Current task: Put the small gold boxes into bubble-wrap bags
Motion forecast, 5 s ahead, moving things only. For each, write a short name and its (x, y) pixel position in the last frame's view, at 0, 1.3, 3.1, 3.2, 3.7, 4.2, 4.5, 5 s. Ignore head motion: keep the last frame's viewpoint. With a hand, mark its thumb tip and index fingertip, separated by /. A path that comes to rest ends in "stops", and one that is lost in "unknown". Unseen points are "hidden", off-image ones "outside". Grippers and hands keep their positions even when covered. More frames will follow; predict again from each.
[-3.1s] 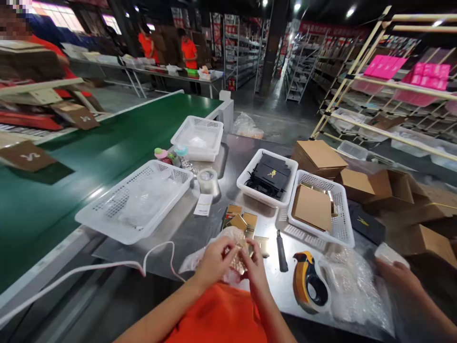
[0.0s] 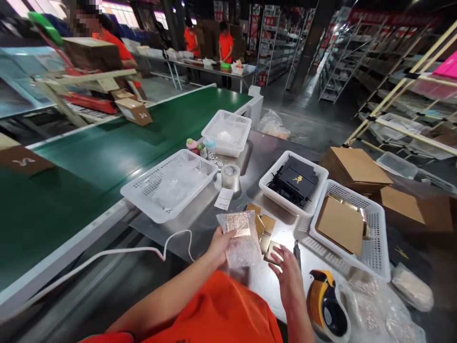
small gold box: (239, 226) (263, 239) (270, 260) (277, 250) (252, 266) (260, 271) (270, 251) (258, 261)
bubble-wrap bag: (241, 239) (265, 253) (275, 264) (279, 259) (258, 281) (261, 279) (272, 253) (258, 263)
bubble-wrap bag: hidden (218, 177) (254, 251) (243, 223) (249, 236) (255, 249) (259, 257) (253, 251)
left hand: (240, 232)/(232, 227) (216, 190)/(218, 196) (233, 232)/(227, 238) (219, 215)/(213, 221) (260, 250)/(258, 254) (252, 246)/(247, 247) (235, 229)/(238, 228) (247, 231)/(252, 228)
right hand: (278, 254)/(272, 251) (274, 244)/(263, 244) (286, 260)/(282, 250) (291, 255)/(286, 245) (272, 270)/(262, 254) (276, 270)/(268, 253) (276, 256)/(281, 243) (258, 268)/(256, 251)

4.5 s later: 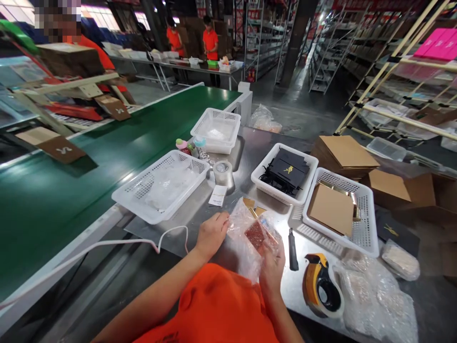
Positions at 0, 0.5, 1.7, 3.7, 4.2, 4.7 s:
small gold box: (260, 236) (249, 247) hidden hidden hidden hidden
bubble-wrap bag: (262, 238) (250, 249) hidden hidden hidden hidden
bubble-wrap bag: (242, 238) (232, 231) (248, 228) hidden (361, 275) (361, 275)
bubble-wrap bag: hidden hidden hidden hidden (169, 184) (159, 182)
left hand: (225, 219)/(229, 218) (236, 220)/(241, 217) (253, 255)/(257, 258) (245, 266)/(244, 273) (237, 255)/(242, 253) (175, 184)/(171, 183)
right hand: (264, 239)/(270, 228) (250, 254)/(247, 238) unknown

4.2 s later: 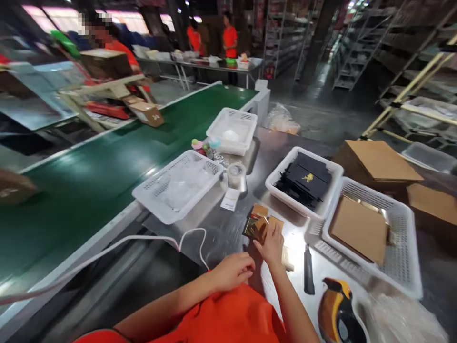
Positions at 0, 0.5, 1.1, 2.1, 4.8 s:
small gold box: (266, 230) (259, 233) (259, 231) (288, 272) (247, 250)
bubble-wrap bag: (181, 190) (173, 185) (176, 183) (263, 250) (245, 259)
left hand: (247, 273)/(253, 272) (188, 187)/(185, 186) (186, 177)/(183, 170) (253, 249)/(253, 253) (244, 231)/(240, 237)
right hand: (257, 238)/(269, 223) (263, 239)/(275, 228) (265, 241)/(268, 234) (279, 261)/(285, 251) (237, 251)/(239, 238)

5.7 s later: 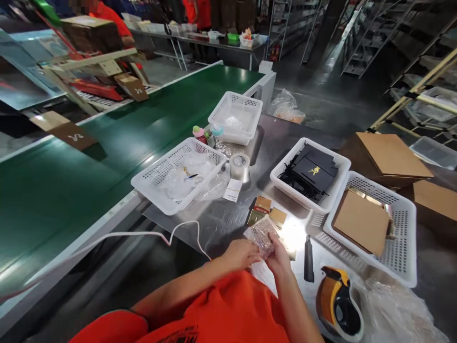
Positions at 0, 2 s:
small gold box: (264, 235) (273, 270)
bubble-wrap bag: (262, 239) (270, 273)
right hand: (268, 230)/(268, 231) (285, 266)/(276, 251)

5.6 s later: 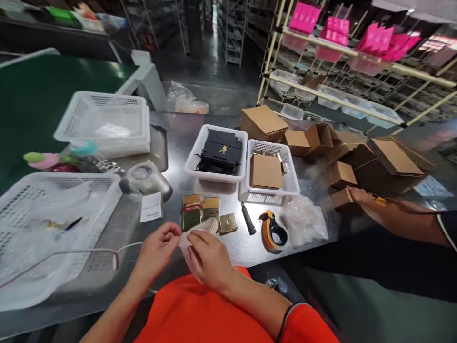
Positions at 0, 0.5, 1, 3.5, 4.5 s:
bubble-wrap bag: (198, 238) (197, 241) (305, 214) (296, 210) (296, 210)
white basket of black cards: (217, 152) (217, 152) (217, 152) hidden (318, 171)
left hand: (182, 239)/(180, 238) (228, 250)/(235, 250) (212, 251)/(216, 256) unknown
right hand: (190, 248)/(181, 240) (217, 242)/(213, 237) (308, 220)/(312, 214) unknown

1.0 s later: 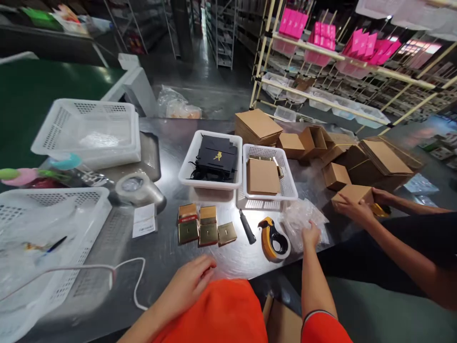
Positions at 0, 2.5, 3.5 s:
white basket of black cards: (211, 159) hidden (315, 175)

